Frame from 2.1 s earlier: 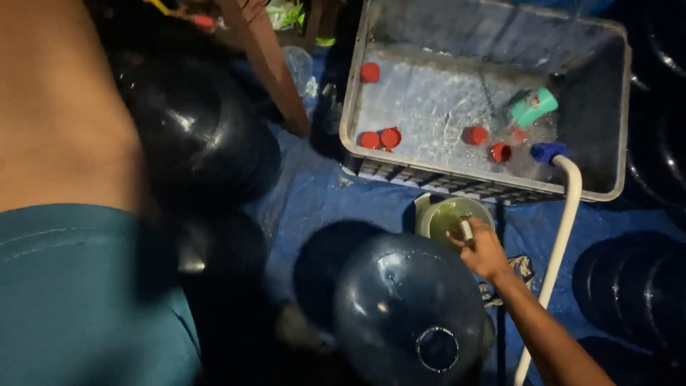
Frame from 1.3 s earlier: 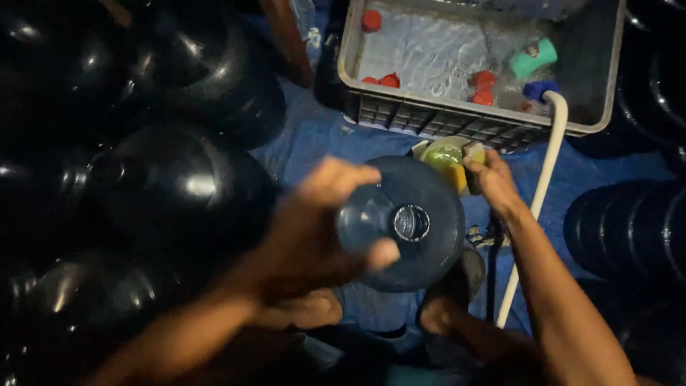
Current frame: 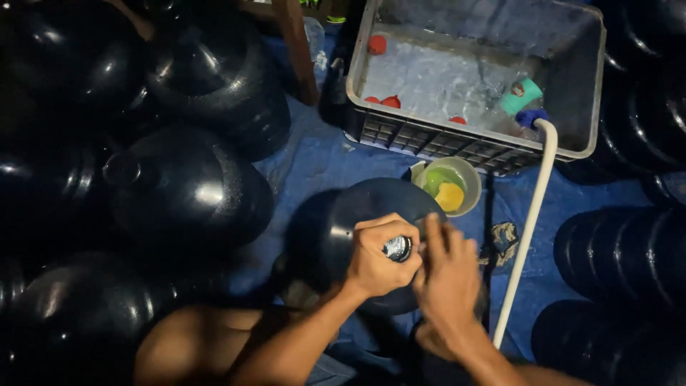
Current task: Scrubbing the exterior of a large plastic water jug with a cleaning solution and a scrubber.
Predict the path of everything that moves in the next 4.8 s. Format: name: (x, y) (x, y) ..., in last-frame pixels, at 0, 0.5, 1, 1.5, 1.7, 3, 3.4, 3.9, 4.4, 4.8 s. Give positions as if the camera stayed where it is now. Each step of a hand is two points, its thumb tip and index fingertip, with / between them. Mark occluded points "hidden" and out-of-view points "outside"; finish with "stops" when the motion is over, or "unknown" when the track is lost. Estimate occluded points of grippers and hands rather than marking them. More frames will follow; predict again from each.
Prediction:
large blue plastic water jug: (386, 242) (371, 241) (358, 241) (370, 229) (380, 241) (396, 233) (397, 230) (392, 226) (396, 224) (399, 222)
small scrub brush: (429, 241) (411, 219) (446, 187) (451, 187) (457, 200) (416, 271) (434, 274) (457, 239) (398, 261) (386, 262)
left hand: (414, 244)/(413, 246) (394, 239)/(396, 241) (364, 228)/(362, 218) (367, 207)/(355, 180) (391, 216)/(384, 204) (405, 194)/(401, 184) (399, 186)/(395, 175) (394, 183)/(390, 171) (390, 179)/(387, 169) (389, 178)/(385, 168)
right hand: (423, 255)/(430, 219) (418, 241)/(411, 203) (444, 193)/(447, 185) (441, 186)/(446, 178) (457, 206)/(459, 189) (446, 292)/(430, 260) (449, 295)/(438, 271) (461, 284)/(458, 248) (417, 285)/(413, 265) (400, 306)/(397, 264)

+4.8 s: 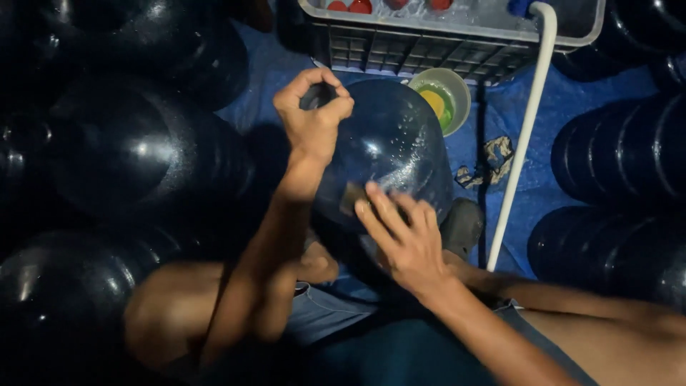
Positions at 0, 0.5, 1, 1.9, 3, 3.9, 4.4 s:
small scrub brush: (357, 199) (411, 138) (365, 150) (373, 205) (351, 216) (403, 205) (387, 214)
left hand: (350, 102)/(342, 89) (376, 103)/(363, 92) (370, 88)/(357, 92) (357, 101)/(346, 98) (339, 89)/(331, 87) (341, 85)/(331, 81) (334, 83)/(326, 79)
right hand: (376, 244)/(369, 200) (415, 189)/(406, 147) (362, 178)/(368, 146) (394, 233)/(382, 200) (371, 236)/(362, 217) (397, 240)/(404, 211) (388, 225)/(386, 224)

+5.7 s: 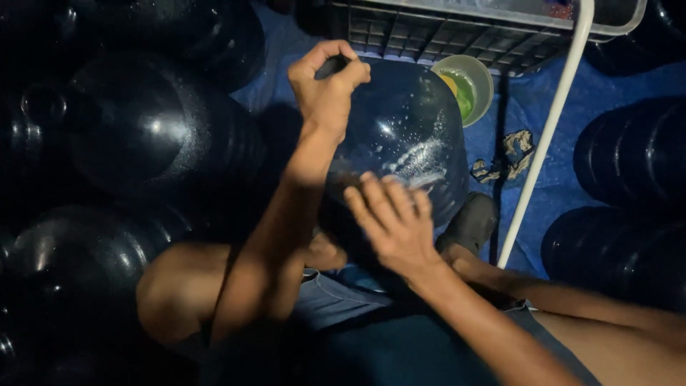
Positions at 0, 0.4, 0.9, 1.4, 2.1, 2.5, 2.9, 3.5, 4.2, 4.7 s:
large blue plastic water jug: (394, 143) (397, 145) (388, 142) (388, 144) (386, 148) (386, 145) (380, 146) (393, 147) (396, 147) (392, 154)
small scrub brush: (347, 186) (343, 190) (374, 219) (394, 215) (408, 211) (427, 201) (430, 175) (379, 190) (364, 196) (459, 177)
left hand: (366, 68)/(358, 61) (372, 72)/(363, 64) (352, 67)/(344, 61) (341, 73)/(334, 62) (338, 77)/(331, 64) (335, 74)/(329, 63) (334, 76)/(328, 64) (367, 81)/(359, 72) (373, 85)/(366, 75) (367, 90)/(357, 79)
right hand: (372, 215)/(356, 194) (370, 216)/(353, 191) (383, 232)/(368, 227) (400, 223)/(393, 218) (418, 220)/(410, 212) (429, 211)/(423, 204) (428, 200)/(433, 181) (411, 212)/(382, 186) (394, 221)/(367, 194) (453, 216)/(457, 182)

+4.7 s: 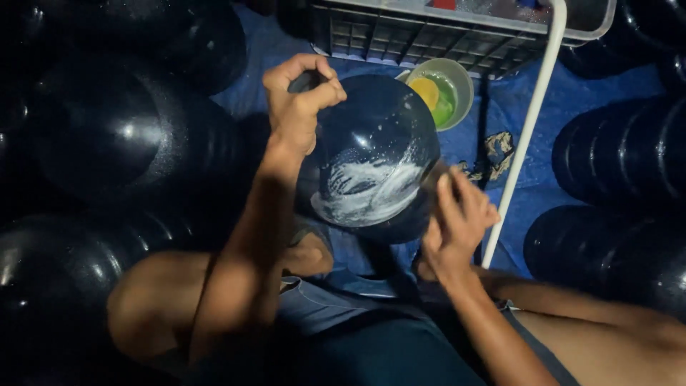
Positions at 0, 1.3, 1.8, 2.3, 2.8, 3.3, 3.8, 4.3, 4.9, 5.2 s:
large blue plastic water jug: (371, 155) (362, 150) (365, 155) (364, 152) (361, 153) (364, 157) (374, 165) (380, 166) (390, 177) (386, 177)
small scrub brush: (437, 178) (410, 194) (397, 186) (398, 211) (403, 191) (366, 194) (396, 146) (365, 209) (408, 127) (395, 128)
left hand: (343, 91)/(333, 80) (316, 81)/(309, 65) (326, 88)/(322, 70) (325, 83)/(321, 68) (318, 81)/(312, 66) (338, 94)/(332, 79) (359, 104)/(352, 92) (368, 107)/(359, 98) (392, 112)/(388, 113) (386, 110)/(384, 109)
right hand: (433, 217)/(436, 182) (411, 226)/(411, 195) (413, 218)/(411, 188) (403, 226)/(400, 208) (401, 228)/(405, 197) (392, 225)/(375, 185) (416, 208)/(391, 153) (402, 252)/(373, 205) (406, 156)/(408, 104) (402, 147)/(403, 103)

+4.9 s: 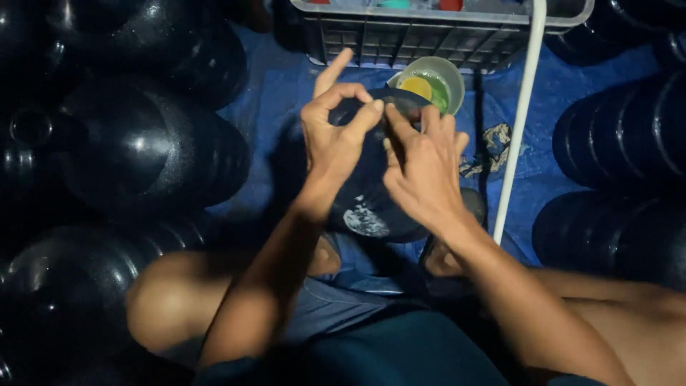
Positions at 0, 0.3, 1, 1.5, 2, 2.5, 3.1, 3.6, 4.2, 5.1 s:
large blue plastic water jug: (379, 167) (376, 168) (376, 165) (372, 161) (372, 153) (361, 149) (360, 154) (354, 159) (357, 160) (367, 169)
small scrub brush: (394, 122) (383, 124) (369, 155) (402, 198) (438, 150) (384, 170) (397, 135) (377, 171) (395, 143) (398, 199)
left hand: (377, 108)/(373, 108) (372, 106)/(369, 105) (370, 96)/(365, 94) (341, 87)/(327, 68) (343, 86)/(334, 68) (335, 76)/(328, 61) (339, 73)/(331, 57) (330, 76)/(323, 59) (340, 81)/(331, 62) (346, 105)/(340, 88)
right hand: (395, 149)/(394, 101) (390, 140)/(389, 100) (400, 191)/(365, 157) (419, 213)/(404, 193) (435, 181)/(437, 156) (401, 213)/(396, 169) (400, 184)/(398, 142) (399, 203)/(382, 166) (406, 187)/(392, 151) (416, 230)/(401, 197)

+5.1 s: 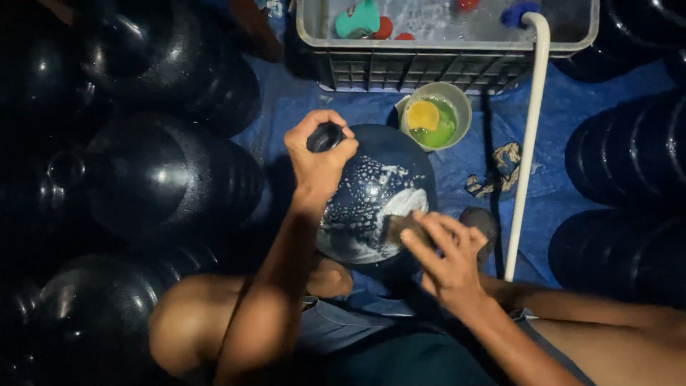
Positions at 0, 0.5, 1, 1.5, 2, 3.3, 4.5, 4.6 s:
small scrub brush: (403, 228) (428, 206) (402, 243) (433, 207) (346, 241) (403, 183) (405, 202) (419, 196)
left hand: (351, 139)/(344, 125) (354, 142)/(345, 129) (340, 136)/(327, 123) (342, 136)/(331, 123) (354, 139)/(349, 129) (392, 154)/(375, 147) (357, 134)/(334, 109) (355, 127)/(332, 110)
right hand: (422, 258)/(406, 226) (436, 244)/(428, 214) (407, 258)/(412, 241) (426, 239)/(432, 212) (385, 288)/(356, 239) (397, 204)/(401, 162) (418, 245)/(405, 210) (419, 238)/(416, 202)

